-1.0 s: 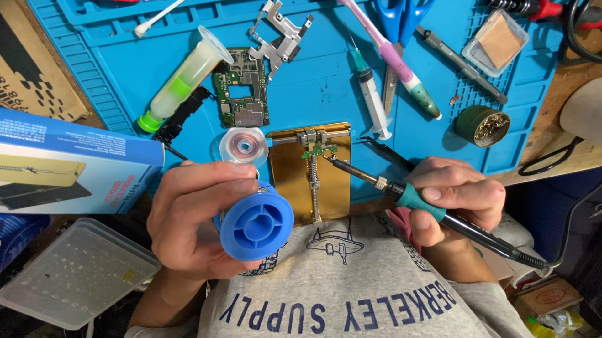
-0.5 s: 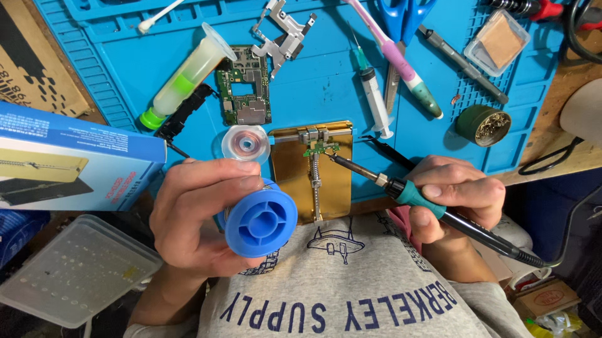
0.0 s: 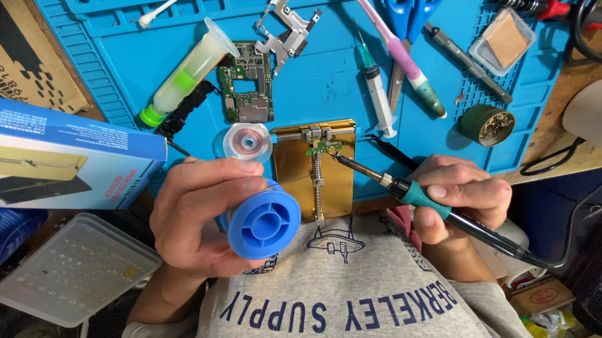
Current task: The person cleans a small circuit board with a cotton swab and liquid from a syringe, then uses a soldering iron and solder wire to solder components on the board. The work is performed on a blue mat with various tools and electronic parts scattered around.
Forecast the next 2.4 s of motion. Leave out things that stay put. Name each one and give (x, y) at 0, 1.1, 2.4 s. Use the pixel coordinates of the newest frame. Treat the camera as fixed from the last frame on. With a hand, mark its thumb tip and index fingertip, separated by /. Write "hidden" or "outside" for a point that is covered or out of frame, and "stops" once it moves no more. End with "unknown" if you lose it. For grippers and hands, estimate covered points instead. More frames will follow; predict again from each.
blue solder wire spool: (262, 222) (263, 223) (303, 201)
soldering iron with green grip: (428, 204) (428, 202) (453, 210)
left hand: (262, 258)/(251, 183) (267, 254)/(251, 185) (316, 215)/(307, 171)
right hand: (425, 211)/(445, 197) (420, 209)/(443, 194) (455, 224)/(471, 203)

